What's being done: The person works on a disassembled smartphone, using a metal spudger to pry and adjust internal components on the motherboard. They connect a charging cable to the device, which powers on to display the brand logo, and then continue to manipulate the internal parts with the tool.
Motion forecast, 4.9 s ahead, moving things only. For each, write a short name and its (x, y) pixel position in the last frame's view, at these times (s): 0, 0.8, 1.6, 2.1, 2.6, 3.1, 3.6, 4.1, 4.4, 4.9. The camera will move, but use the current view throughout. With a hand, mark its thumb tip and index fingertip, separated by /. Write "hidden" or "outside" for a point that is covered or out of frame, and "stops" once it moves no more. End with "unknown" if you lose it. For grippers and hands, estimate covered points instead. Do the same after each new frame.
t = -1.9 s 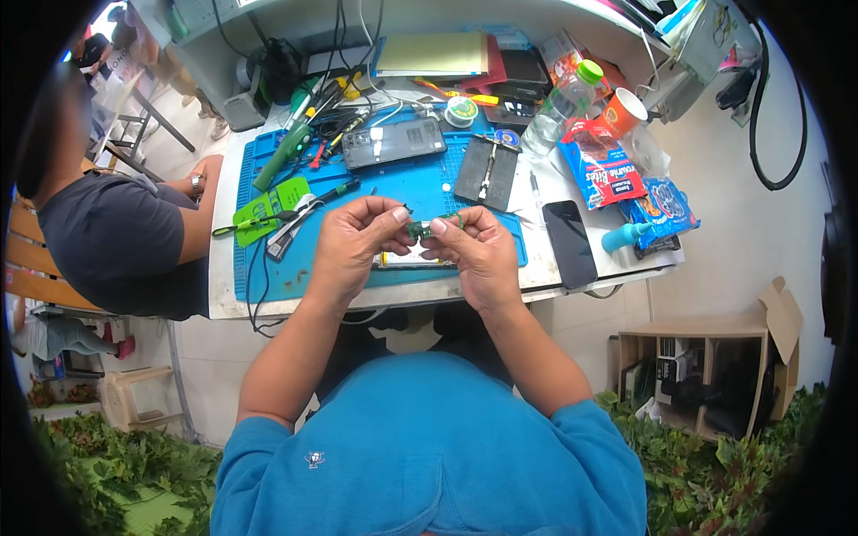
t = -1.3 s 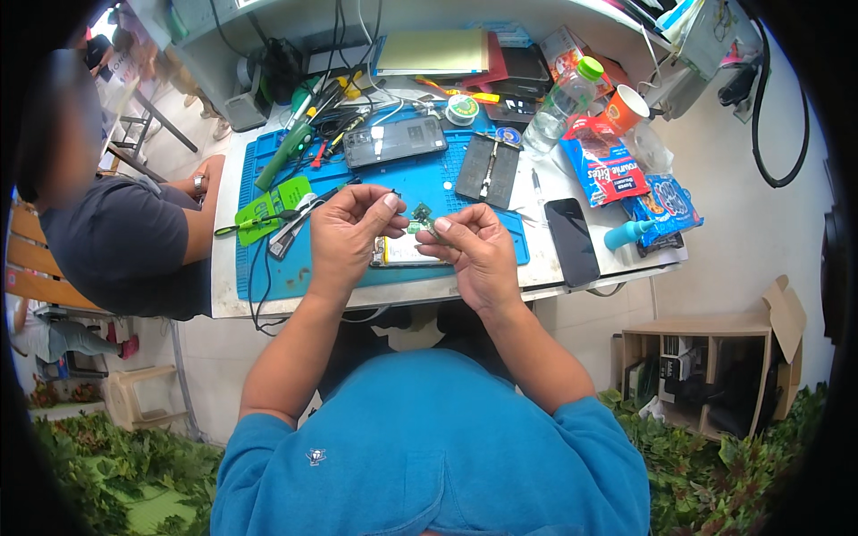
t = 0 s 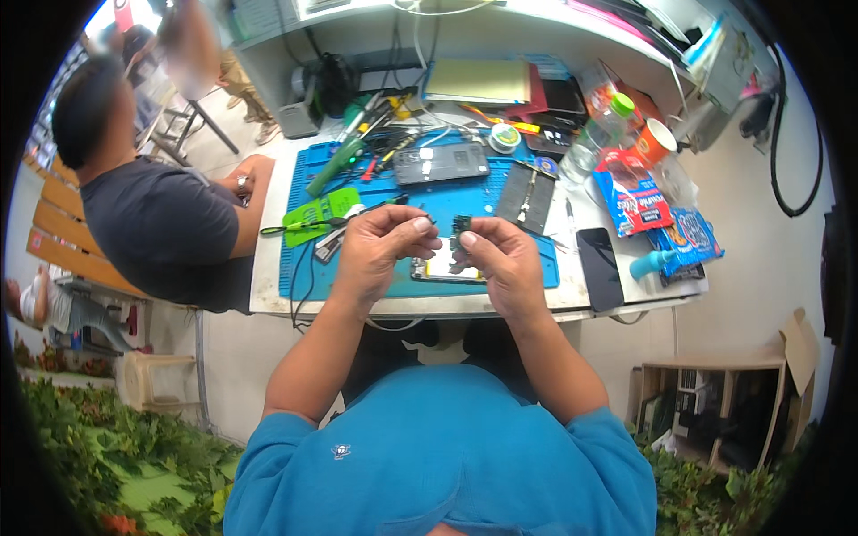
left hand: (419, 223)/(426, 219) (443, 235)/(445, 231) (451, 241)/(453, 242) (448, 248)/(456, 248) (445, 245)/(451, 248) (442, 242)/(447, 251) (454, 250)/(456, 254) (454, 252)/(455, 256) (449, 250)/(449, 255) (443, 246)/(444, 250)
right hand: (467, 237)/(462, 224) (473, 236)/(466, 226) (473, 252)/(466, 242) (469, 254)/(469, 245) (467, 258)/(465, 246) (463, 260)/(462, 247) (469, 257)/(467, 248) (471, 256)/(465, 254) (471, 256)/(467, 245) (472, 253)/(469, 240)

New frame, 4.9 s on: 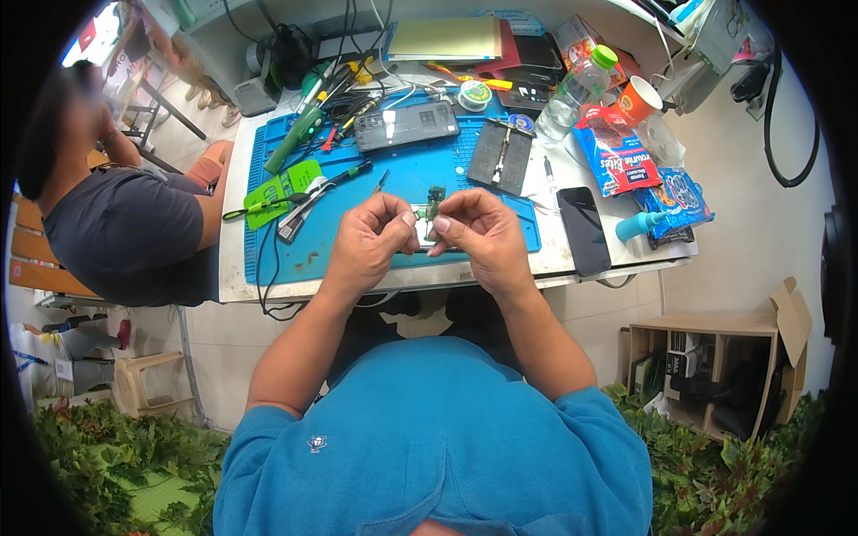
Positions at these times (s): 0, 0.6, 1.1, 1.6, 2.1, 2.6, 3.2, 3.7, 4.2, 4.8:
small green circuit board: (433, 210) (421, 223) (425, 223) (429, 221) (424, 229) (428, 225) (429, 225) (428, 222) stops
left hand: (409, 215)/(411, 219) (411, 221)/(408, 221) (411, 224)/(406, 221) (414, 226)/(409, 224) (411, 225)/(409, 220) (413, 231)/(411, 224) (417, 234)/(415, 225) (418, 234)/(415, 227) (413, 224)/(415, 222) (404, 220)/(411, 219)
right hand: (441, 221)/(438, 206) (435, 227)/(427, 214) (439, 227)/(431, 213) (440, 225)/(434, 192) (436, 233)/(426, 203) (440, 230)/(430, 197) (443, 228)/(431, 198) (443, 229)/(432, 196) (436, 228)/(437, 190) (426, 237)/(430, 197)

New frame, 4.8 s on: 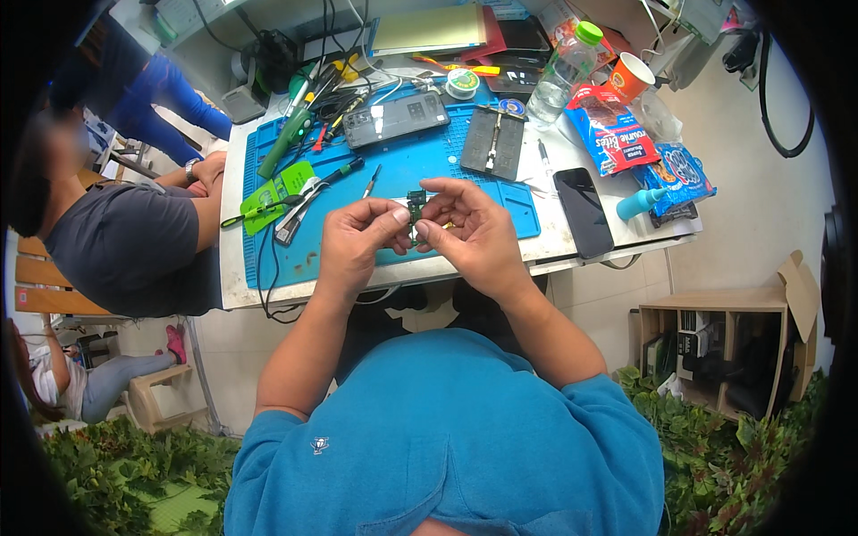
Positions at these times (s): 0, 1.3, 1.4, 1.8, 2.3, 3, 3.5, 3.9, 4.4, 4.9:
left hand: (398, 213)/(405, 212) (409, 223)/(406, 228) (412, 224)/(404, 224) (401, 221)/(400, 195) (396, 215)/(386, 185) (409, 217)/(407, 200) (402, 221)/(401, 207) (393, 214)/(400, 208) (399, 216)/(404, 211) (410, 225)/(411, 212)
right hand: (421, 229)/(422, 188) (424, 222)/(425, 187) (430, 226)/(426, 203) (439, 231)/(440, 217) (435, 226)/(436, 213) (422, 222)/(425, 204) (423, 219)/(420, 204) (424, 227)/(420, 214) (433, 213)/(426, 214) (427, 226)/(424, 210)

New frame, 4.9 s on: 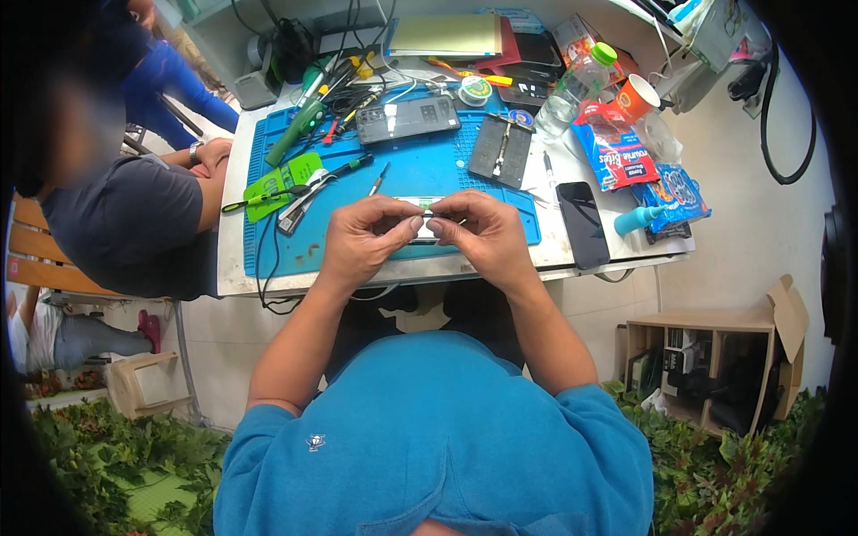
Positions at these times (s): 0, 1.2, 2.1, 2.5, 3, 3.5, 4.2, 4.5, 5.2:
left hand: (416, 224)/(418, 212) (411, 218)/(413, 214) (397, 206)/(403, 202) (394, 208)/(401, 207) (398, 212)/(406, 219) (402, 219)/(406, 221) (404, 217)/(406, 217) (401, 214)/(405, 213) (399, 208)/(402, 202)
right hand: (433, 226)/(431, 210) (438, 218)/(434, 223) (452, 204)/(443, 218) (453, 201)/(445, 216) (455, 199)/(450, 218) (454, 199)/(450, 218) (454, 198)/(449, 214) (455, 199)/(455, 217) (450, 205)/(441, 210)

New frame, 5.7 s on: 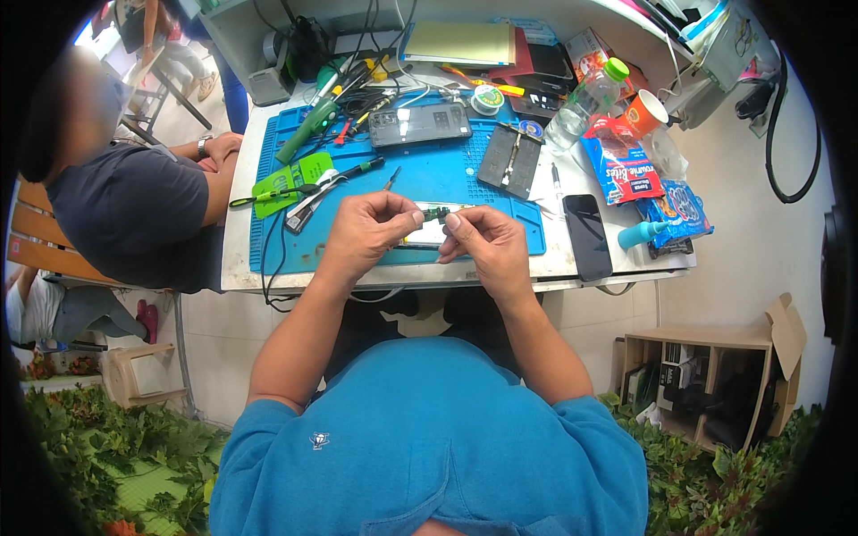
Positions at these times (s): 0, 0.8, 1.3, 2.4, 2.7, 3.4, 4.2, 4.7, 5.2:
small green circuit board: (434, 213) (431, 212) (428, 214) (425, 218) (425, 218) (428, 223) (413, 208) (391, 213) (384, 220)
left hand: (420, 216)/(416, 214) (420, 214)/(415, 217) (413, 208)/(416, 216) (411, 211)/(414, 220) (409, 215)/(414, 219) (406, 221)/(408, 203) (413, 234)/(409, 172) (388, 236)/(392, 173) (377, 241)/(394, 187)
right hand: (453, 217)/(445, 222) (436, 216)/(432, 216) (432, 215)/(436, 217) (438, 211)/(437, 221) (436, 212)/(436, 221) (448, 216)/(436, 221) (429, 217)/(421, 214) (440, 218)/(436, 216) (427, 233)/(418, 211)

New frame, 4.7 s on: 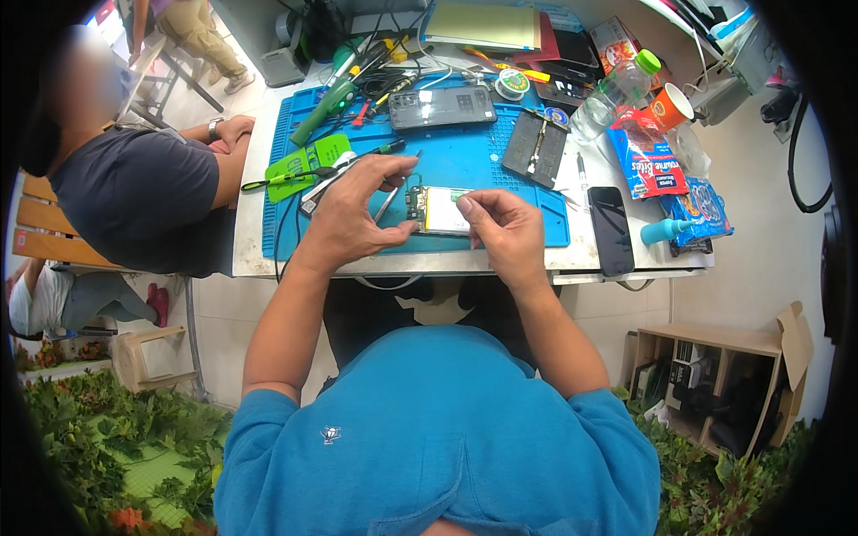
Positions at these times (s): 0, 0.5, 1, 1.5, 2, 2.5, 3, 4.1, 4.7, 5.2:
left hand: (409, 222)/(414, 157) (397, 227)/(415, 171) (401, 224)/(417, 165) (406, 230)/(427, 168) (407, 232)/(428, 169) (408, 223)/(430, 168) (406, 206)/(427, 169) (401, 210)/(407, 195) (402, 210)/(405, 196) (397, 221)/(405, 204)
right hand: (463, 206)/(459, 203) (449, 220)/(440, 197) (438, 236)/(431, 212) (440, 237)/(442, 215) (441, 238)/(444, 215) (440, 240)/(441, 216) (430, 245)/(428, 228) (431, 246)/(425, 224) (431, 244)/(431, 222) (433, 243)/(433, 215)

